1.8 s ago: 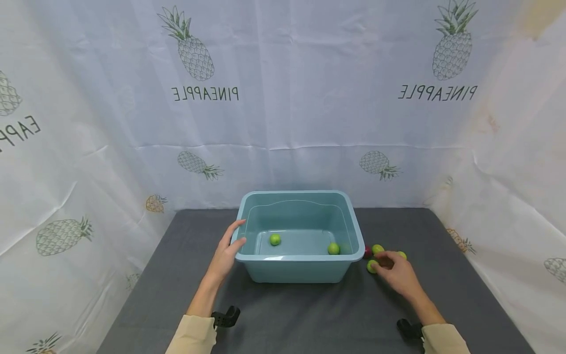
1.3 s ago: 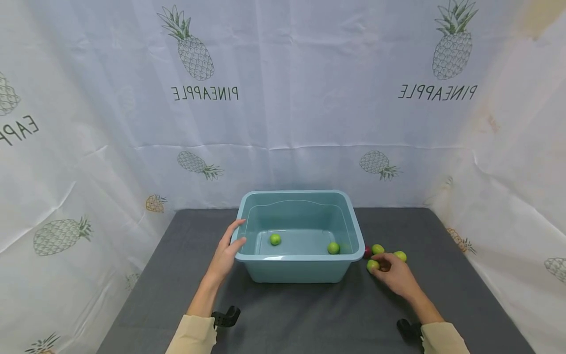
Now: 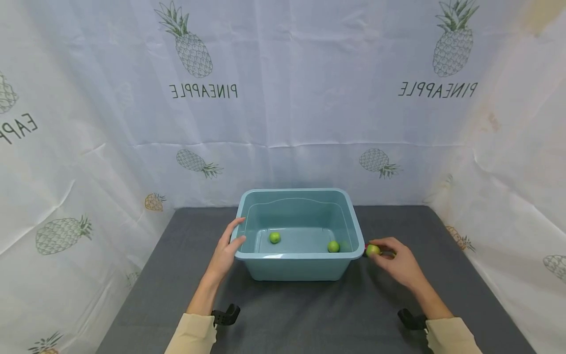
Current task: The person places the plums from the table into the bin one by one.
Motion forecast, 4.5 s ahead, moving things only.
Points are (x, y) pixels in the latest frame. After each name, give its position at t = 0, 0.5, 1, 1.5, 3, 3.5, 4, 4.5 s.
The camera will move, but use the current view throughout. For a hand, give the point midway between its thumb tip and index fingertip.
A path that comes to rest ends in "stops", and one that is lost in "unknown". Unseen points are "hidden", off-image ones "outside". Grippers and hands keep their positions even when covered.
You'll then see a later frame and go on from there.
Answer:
green plum: (372, 251) (373, 241) (372, 231) (364, 220) (316, 198) (307, 196) (296, 195) (288, 197)
right hand: (372, 251) (373, 242) (373, 231) (363, 219) (314, 197) (304, 195) (293, 195) (284, 196)

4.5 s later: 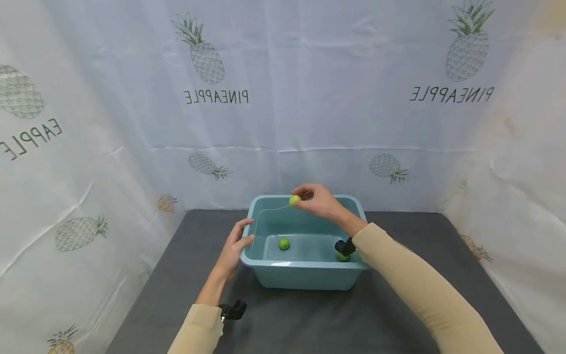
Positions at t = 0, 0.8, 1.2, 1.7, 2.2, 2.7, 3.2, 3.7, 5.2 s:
green plum: (295, 201) (292, 212) (301, 229) (317, 260) stops
right hand: (292, 200) (290, 212) (291, 210) (304, 204) (325, 205) (349, 221) (375, 231) (397, 241) (414, 262)

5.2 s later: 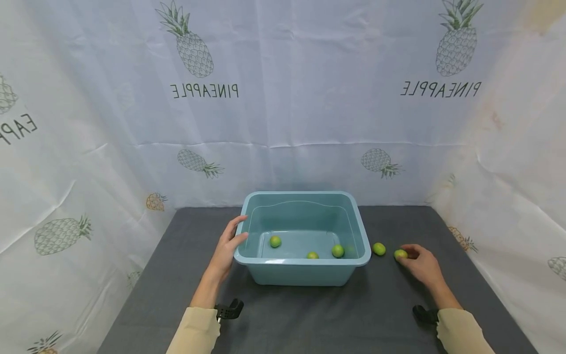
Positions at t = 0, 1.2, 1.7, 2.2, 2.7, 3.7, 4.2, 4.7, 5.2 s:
green plum: (401, 255) (392, 237) (386, 226) (371, 218) (348, 212) (308, 197) (295, 197) (289, 202) (283, 209)
right hand: (404, 256) (393, 237) (386, 226) (371, 217) (348, 212) (305, 198) (293, 197) (286, 203) (280, 210)

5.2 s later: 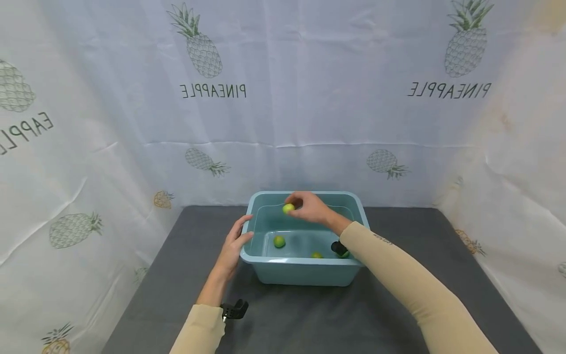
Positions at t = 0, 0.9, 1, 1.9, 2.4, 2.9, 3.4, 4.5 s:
right hand: (286, 210) (312, 188) (316, 188) (363, 198) (385, 209) (392, 224) (392, 236) (386, 251)

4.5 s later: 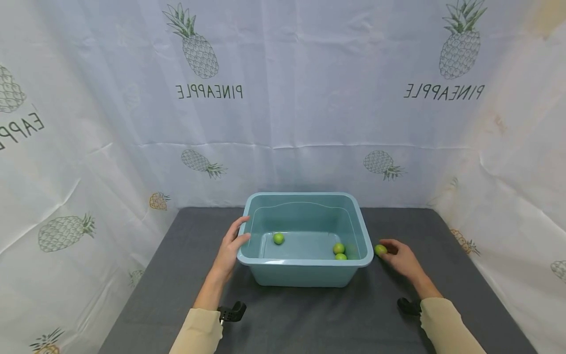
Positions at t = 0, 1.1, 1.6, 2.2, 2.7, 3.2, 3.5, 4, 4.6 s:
green plum: (380, 250) (381, 240) (378, 233) (376, 224) (361, 215) (347, 201) (335, 198) (311, 198) (291, 202)
right hand: (383, 251) (383, 241) (381, 235) (379, 226) (362, 217) (347, 205) (335, 200) (309, 198) (291, 200)

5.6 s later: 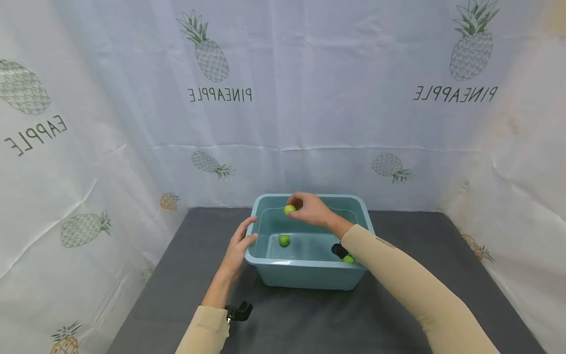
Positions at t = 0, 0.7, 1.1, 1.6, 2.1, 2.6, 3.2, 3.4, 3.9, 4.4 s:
green plum: (290, 209) (286, 212) (324, 242) stops
right hand: (287, 211) (283, 215) (288, 208) (310, 197) (337, 196) (366, 204) (388, 219) (390, 226) (387, 239) (384, 247)

